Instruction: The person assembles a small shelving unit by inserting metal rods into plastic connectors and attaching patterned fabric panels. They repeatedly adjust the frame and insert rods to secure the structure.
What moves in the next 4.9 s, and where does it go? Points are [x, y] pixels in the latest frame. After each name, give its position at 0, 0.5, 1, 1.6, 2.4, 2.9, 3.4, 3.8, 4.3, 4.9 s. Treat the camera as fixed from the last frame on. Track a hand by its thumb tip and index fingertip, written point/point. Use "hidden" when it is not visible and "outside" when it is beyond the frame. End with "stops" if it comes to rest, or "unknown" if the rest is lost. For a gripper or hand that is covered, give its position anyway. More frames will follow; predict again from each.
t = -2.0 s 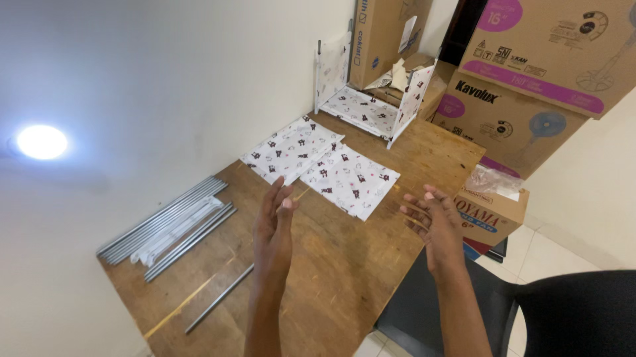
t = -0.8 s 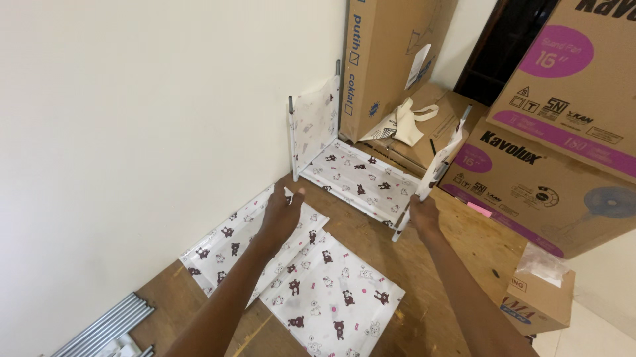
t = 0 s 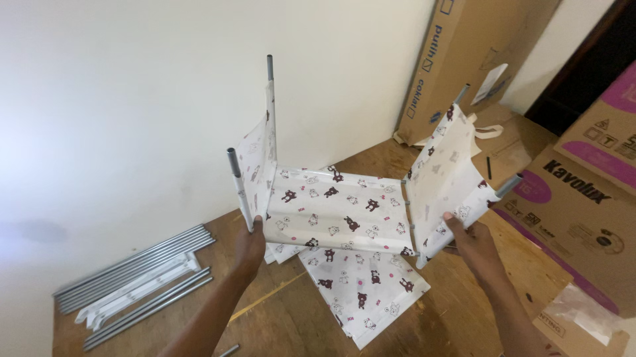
bear-print fabric shelf tier with side panels: [338, 210] [290, 197] outside hidden hidden hidden hidden hidden hidden hidden
left hand: [259, 218]/[261, 223] [220, 226]/[215, 224] outside unknown
right hand: [448, 219]/[447, 224] [400, 227]/[411, 222] [333, 241]/[335, 231] outside unknown

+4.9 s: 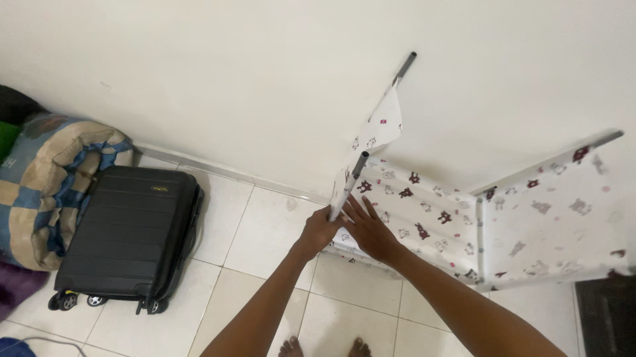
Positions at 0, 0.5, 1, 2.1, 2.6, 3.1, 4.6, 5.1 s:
bear-print fabric shelf tier with side panels: [417, 218] [424, 213] [419, 214] [419, 213] [436, 232] [439, 242] [426, 234] [463, 237]
left hand: [343, 219]/[339, 218] [327, 242]/[326, 231] [328, 237]/[324, 229] [359, 246]/[344, 258] [523, 321]/[509, 300] [532, 319]/[523, 318] [518, 314]/[512, 310] [570, 351]/[557, 326]
right hand: [352, 227]/[339, 213] [352, 230]/[336, 209] [355, 226]/[337, 212] [383, 249]/[387, 222] [506, 330]/[509, 321] [506, 319]/[504, 314] [493, 309]/[492, 306] [596, 239]/[583, 218]

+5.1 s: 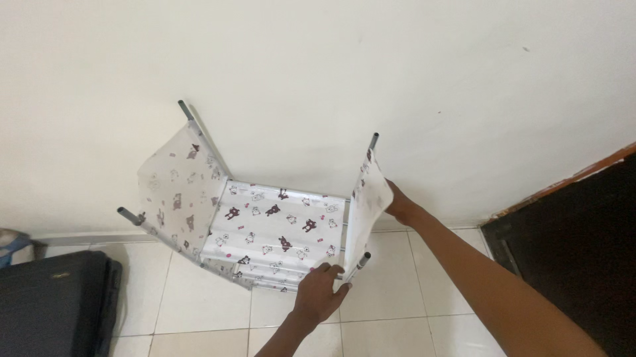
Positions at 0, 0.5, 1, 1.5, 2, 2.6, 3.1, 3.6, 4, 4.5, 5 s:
bear-print fabric shelf tier with side panels: [278, 226] [245, 232] [225, 229] [247, 255] [199, 252] [243, 234] [247, 229] [244, 225] [246, 222] [233, 220] [233, 220]
bear-print two-tier rack base: [266, 276] [224, 287] [232, 321] [175, 345] [184, 331] [235, 303] [242, 288] [268, 265] stops
left hand: [350, 287]/[343, 271] [297, 312]/[304, 288] [177, 331]/[188, 315] [129, 233]/[136, 239] [80, 306]/[78, 259] [162, 271]/[169, 284] [150, 251]/[162, 269] [153, 271]/[137, 250] [171, 268]/[165, 251] [159, 259]/[157, 254] [161, 260]/[163, 262]
right hand: [365, 195]/[361, 183] [362, 218]/[364, 210] [329, 325]/[344, 293] outside/[193, 354] [142, 300]/[158, 302] [349, 213]/[358, 221] [356, 227]/[359, 244] [287, 274]/[296, 273] [178, 260]/[172, 248] [164, 253]/[163, 247] [165, 253]/[165, 249]

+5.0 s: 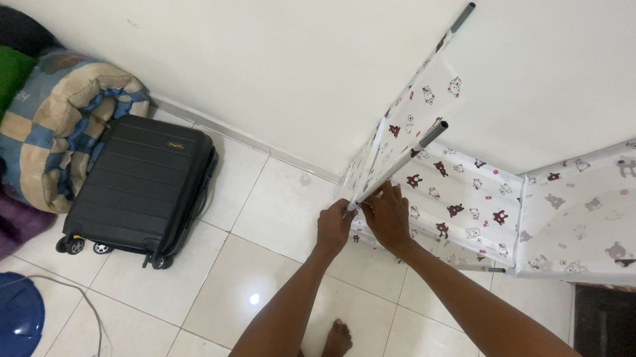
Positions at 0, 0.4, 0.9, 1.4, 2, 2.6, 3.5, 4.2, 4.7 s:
bear-print fabric shelf tier with side panels: [452, 203] [454, 205] [455, 207] [453, 201] [456, 200] [455, 205] [451, 218] stops
left hand: [354, 210]/[351, 211] [355, 213]/[352, 208] [356, 215]/[353, 209] [353, 213]/[350, 206] [356, 212]/[349, 213] [357, 219]/[348, 224] [508, 292]/[502, 287] [511, 295]/[511, 292] [512, 295]/[513, 291]
right hand: [364, 206]/[362, 200] [365, 208]/[363, 202] [365, 209]/[365, 205] [364, 207]/[364, 204] [368, 207]/[369, 205] [376, 230]/[378, 203] [526, 297]/[527, 298] stops

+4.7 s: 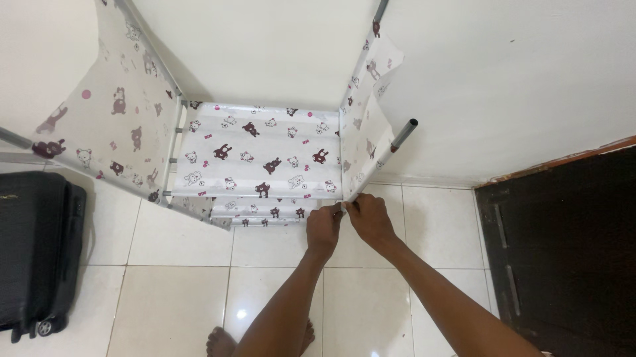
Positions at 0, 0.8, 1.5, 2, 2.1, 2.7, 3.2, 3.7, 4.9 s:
left hand: [341, 211]/[344, 207] [347, 213]/[345, 208] [347, 212]/[343, 213] [348, 212]/[342, 208] [348, 212]/[341, 207] [347, 215]/[344, 212] [346, 213]/[343, 213] [350, 224]/[343, 218] unknown

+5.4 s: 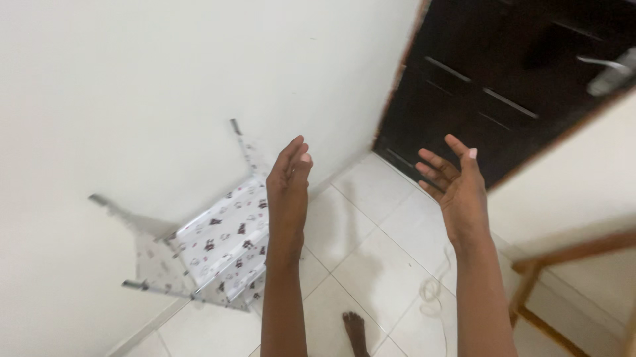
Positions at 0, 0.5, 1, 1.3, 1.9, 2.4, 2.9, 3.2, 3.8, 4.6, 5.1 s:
left hand: [307, 155]/[301, 139] [526, 196]/[522, 178] outside outside outside outside outside outside outside outside outside
right hand: [472, 151]/[444, 139] outside outside outside outside outside outside outside outside outside outside

